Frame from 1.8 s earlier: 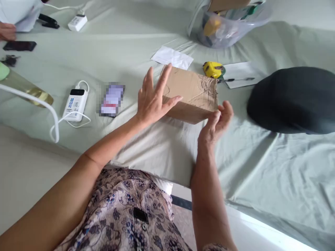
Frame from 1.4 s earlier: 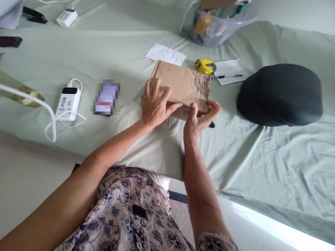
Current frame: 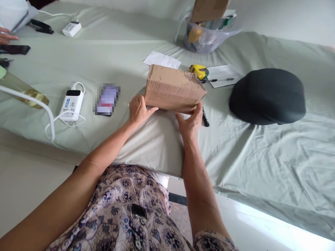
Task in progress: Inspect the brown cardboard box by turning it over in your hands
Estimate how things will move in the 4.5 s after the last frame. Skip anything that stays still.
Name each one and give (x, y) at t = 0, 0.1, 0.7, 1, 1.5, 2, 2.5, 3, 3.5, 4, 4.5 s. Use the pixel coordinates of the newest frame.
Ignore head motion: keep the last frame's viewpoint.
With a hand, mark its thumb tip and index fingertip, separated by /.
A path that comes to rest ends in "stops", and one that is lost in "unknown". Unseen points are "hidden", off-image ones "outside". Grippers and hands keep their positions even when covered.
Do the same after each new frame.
brown cardboard box with scribbles: (174, 89) (177, 90) (178, 88) (177, 88) (176, 88) (177, 86) (172, 92) (172, 89) (174, 89) (169, 88) (159, 91)
left hand: (155, 108)/(145, 100) (161, 107)/(146, 96) (160, 99)/(144, 95) (152, 94)/(144, 95) (146, 107)/(143, 102) (161, 106)/(143, 89) (148, 94)/(145, 92) (148, 100)/(143, 98) (157, 107)/(145, 97) (153, 97)/(138, 83) (144, 86)/(124, 85)
right hand: (175, 112)/(195, 101) (174, 110)/(206, 98) (194, 109)/(210, 98) (202, 108)/(198, 104) (179, 116)/(183, 113) (173, 110)/(199, 99) (198, 107)/(199, 103) (179, 117)/(183, 114) (174, 114)/(187, 107) (177, 111)/(185, 107) (155, 119)/(161, 121)

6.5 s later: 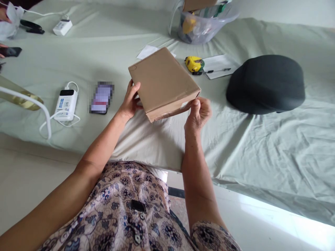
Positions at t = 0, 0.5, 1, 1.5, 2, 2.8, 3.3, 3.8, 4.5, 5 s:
brown cardboard box with scribbles: (164, 85) (166, 82) (165, 82) (166, 81) (169, 79) (176, 83) (180, 89) (184, 76) (182, 68) (184, 69)
right hand: (196, 101)/(187, 102) (185, 105)/(194, 86) (155, 117)/(178, 91) (161, 110)/(181, 90) (161, 110)/(173, 93) (170, 111)/(194, 89) (218, 99)/(211, 98) (213, 99)/(202, 98) (203, 102)/(191, 95) (182, 102)/(181, 98)

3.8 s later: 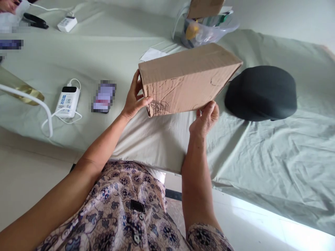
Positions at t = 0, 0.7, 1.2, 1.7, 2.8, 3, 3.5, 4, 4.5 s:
brown cardboard box with scribbles: (187, 80) (186, 72) (188, 73) (180, 70) (182, 86) (183, 87) (184, 77) (179, 67) (179, 77)
left hand: (151, 97)/(141, 67) (151, 93)/(143, 76) (153, 93)/(145, 78) (150, 89)/(143, 81) (144, 84)/(153, 97) (143, 85)/(155, 101) (140, 85)/(158, 100) (139, 85)/(157, 95) (152, 92)/(152, 91)
right hand: (213, 103)/(202, 102) (204, 106)/(192, 98) (183, 105)/(182, 101) (158, 115)/(168, 98) (218, 103)/(206, 99) (218, 102)/(207, 96) (180, 106)/(181, 96) (163, 116)/(168, 96) (188, 109)/(183, 102)

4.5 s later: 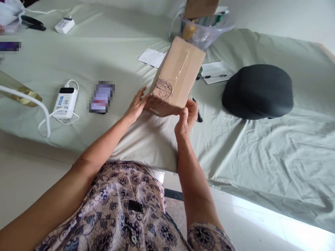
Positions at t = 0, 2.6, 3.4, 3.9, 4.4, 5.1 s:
brown cardboard box with scribbles: (175, 77) (170, 85) (165, 92) (160, 88) (163, 85) (162, 81)
left hand: (149, 92)/(150, 91) (151, 98)/(145, 77) (145, 89)/(146, 85) (129, 82)/(133, 88) (138, 85)/(136, 78) (146, 93)/(130, 72)
right hand: (185, 108)/(180, 102) (176, 105)/(182, 99) (194, 102)/(189, 108) (178, 105)/(185, 93) (176, 106)/(197, 87) (178, 105)/(194, 86)

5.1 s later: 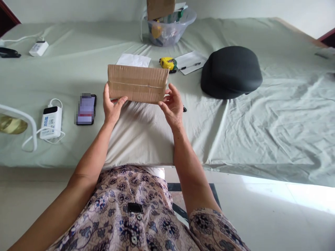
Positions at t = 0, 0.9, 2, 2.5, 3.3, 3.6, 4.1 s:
left hand: (126, 98)/(108, 81) (133, 100)/(120, 84) (136, 103)/(129, 87) (120, 95)/(116, 84) (121, 96)/(123, 91) (122, 96)/(125, 98) (123, 95)/(124, 98)
right hand: (158, 103)/(167, 82) (138, 112)/(139, 105) (163, 97)/(162, 103) (154, 102)/(153, 99) (136, 113)/(151, 92) (144, 111)/(151, 93) (143, 112)/(147, 104)

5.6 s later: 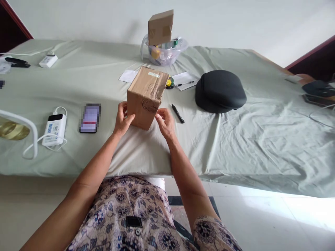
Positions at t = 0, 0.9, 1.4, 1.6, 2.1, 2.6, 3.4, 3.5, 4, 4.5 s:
brown cardboard box with scribbles: (147, 97) (149, 98) (148, 96) (148, 96) (138, 91) (157, 98) (152, 92) (148, 92) (143, 90) (145, 95)
left hand: (136, 114)/(129, 105) (139, 110)/(134, 93) (139, 110)/(134, 93) (141, 112)/(132, 92) (147, 119)/(121, 92) (147, 127)/(135, 99) (141, 124)/(123, 92) (139, 121)/(120, 91) (133, 112)/(124, 96) (145, 120)/(127, 97)
right hand: (156, 114)/(155, 113) (159, 111)/(161, 99) (150, 125)/(156, 106) (148, 126)/(153, 107) (139, 128)/(140, 114) (183, 115)/(187, 96) (179, 108)/(169, 105) (178, 108)/(168, 105) (167, 111)/(161, 107) (146, 120)/(163, 102)

